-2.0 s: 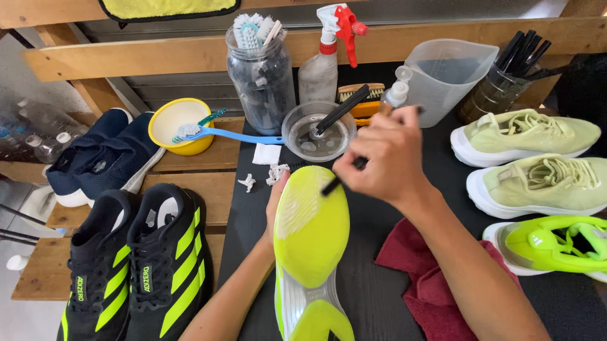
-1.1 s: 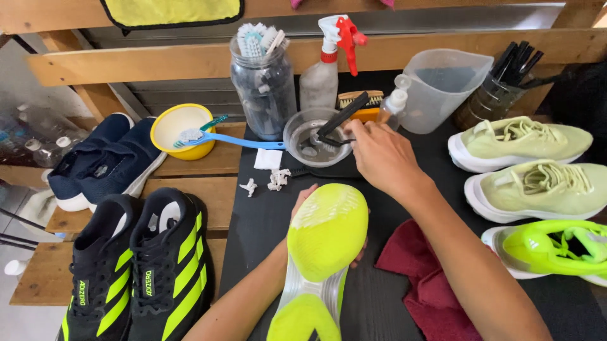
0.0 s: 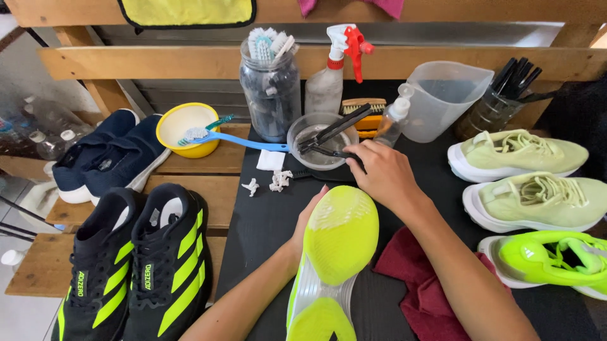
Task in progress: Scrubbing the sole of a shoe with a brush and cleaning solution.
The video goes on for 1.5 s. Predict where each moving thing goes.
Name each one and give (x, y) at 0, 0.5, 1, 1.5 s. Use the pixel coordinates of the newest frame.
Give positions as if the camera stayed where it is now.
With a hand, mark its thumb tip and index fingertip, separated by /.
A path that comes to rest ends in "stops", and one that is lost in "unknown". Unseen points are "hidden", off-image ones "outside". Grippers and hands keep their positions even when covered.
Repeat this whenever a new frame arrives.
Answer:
small black scrubbing brush: (353, 156) (362, 139) (394, 198) (396, 204)
right hand: (351, 161)/(347, 150) (362, 142)/(359, 136) (370, 186)/(402, 198) (373, 194)/(400, 203)

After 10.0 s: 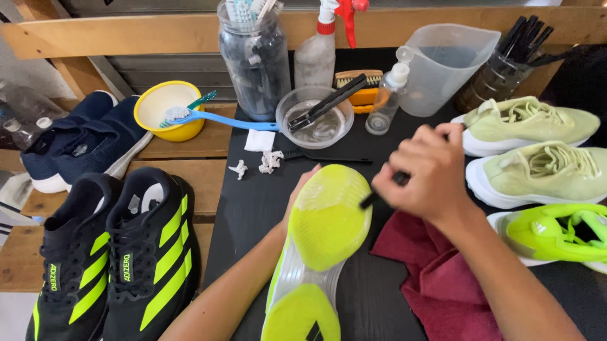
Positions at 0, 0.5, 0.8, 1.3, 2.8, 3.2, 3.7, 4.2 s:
small black scrubbing brush: (401, 177) (401, 172) (398, 174) (395, 183) (391, 183) (383, 171) (380, 159) (384, 163)
left hand: (317, 172)/(344, 181) (325, 178)/(350, 184) (322, 177)/(347, 183) (325, 177)/(346, 187) (329, 177)/(344, 189) (319, 174)/(335, 187) (318, 174)/(338, 187) (316, 176)/(332, 191)
right hand: (384, 168)/(400, 183) (386, 163)/(399, 181) (384, 165)/(397, 184) (382, 168)/(399, 189) (376, 170)/(398, 188) (365, 162)/(388, 177) (362, 156)/(381, 168) (362, 161)/(383, 175)

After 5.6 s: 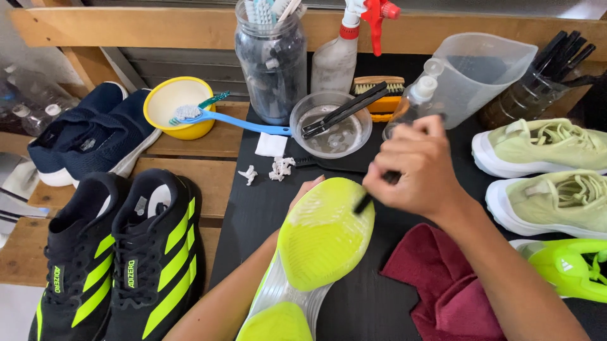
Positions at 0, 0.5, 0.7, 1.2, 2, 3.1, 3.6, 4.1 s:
neon yellow running shoe: (306, 265) (304, 266) (305, 266) (307, 265) (306, 266) (307, 241) (310, 256) (304, 259)
small black scrubbing brush: (394, 173) (394, 174) (393, 173) (392, 169) (392, 178) (386, 163) (381, 183) (388, 185)
left hand: (319, 179)/(333, 194) (318, 180)/(333, 193) (320, 181)/(334, 195) (321, 177)/(337, 192) (321, 173)/(337, 183) (315, 171)/(328, 179) (325, 178)/(336, 191) (319, 174)/(336, 188)
right hand: (377, 157)/(394, 179) (374, 159)/(395, 181) (376, 158)/(399, 179) (373, 160)/(394, 182) (371, 163)/(394, 184) (364, 160)/(386, 176) (361, 168)/(382, 186) (370, 173)/(392, 188)

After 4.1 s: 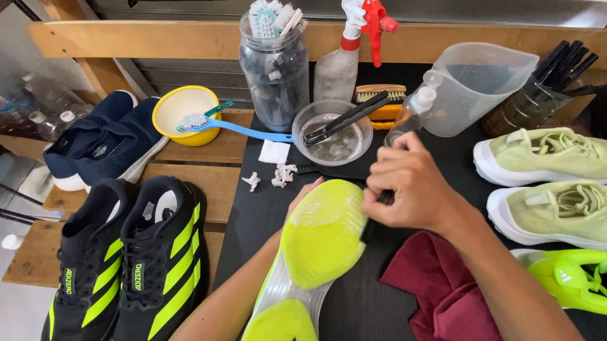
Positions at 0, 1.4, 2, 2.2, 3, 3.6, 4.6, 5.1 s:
neon yellow running shoe: (305, 265) (304, 271) (307, 274) (305, 273) (304, 271) (310, 270) (320, 269) (320, 269)
small black scrubbing brush: (386, 194) (385, 195) (381, 203) (376, 196) (382, 198) (384, 181) (372, 146) (369, 137)
right hand: (368, 182)/(389, 198) (366, 180)/(387, 201) (363, 186)/(384, 206) (359, 179)/(379, 203) (363, 186)/(383, 203) (370, 162)/(385, 189) (372, 147)/(361, 145) (381, 141)/(370, 140)

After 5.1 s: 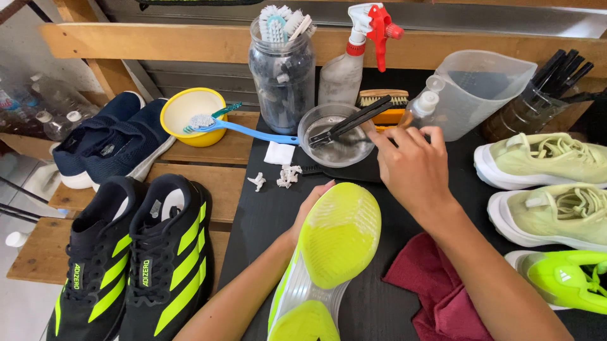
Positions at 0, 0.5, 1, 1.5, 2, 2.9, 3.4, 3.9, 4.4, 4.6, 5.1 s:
small black scrubbing brush: (374, 139) (380, 136) (382, 127) (385, 137) (380, 193) (375, 204) (386, 183) (366, 214) (383, 188) (371, 203) (378, 198)
left hand: (335, 182)/(350, 198) (336, 182)/(352, 197) (330, 181)/(348, 194) (331, 174)/(368, 203) (329, 177)/(347, 188) (331, 181)/(342, 197) stops
right hand: (385, 143)/(375, 142) (384, 142)/(380, 131) (389, 139)/(387, 134) (392, 147)/(392, 140) (353, 177)/(388, 189) (352, 196)/(378, 200) (362, 180)/(383, 189) (349, 202)/(371, 207) (361, 183)/(381, 192) (353, 191)/(375, 199) (357, 192)/(376, 199)

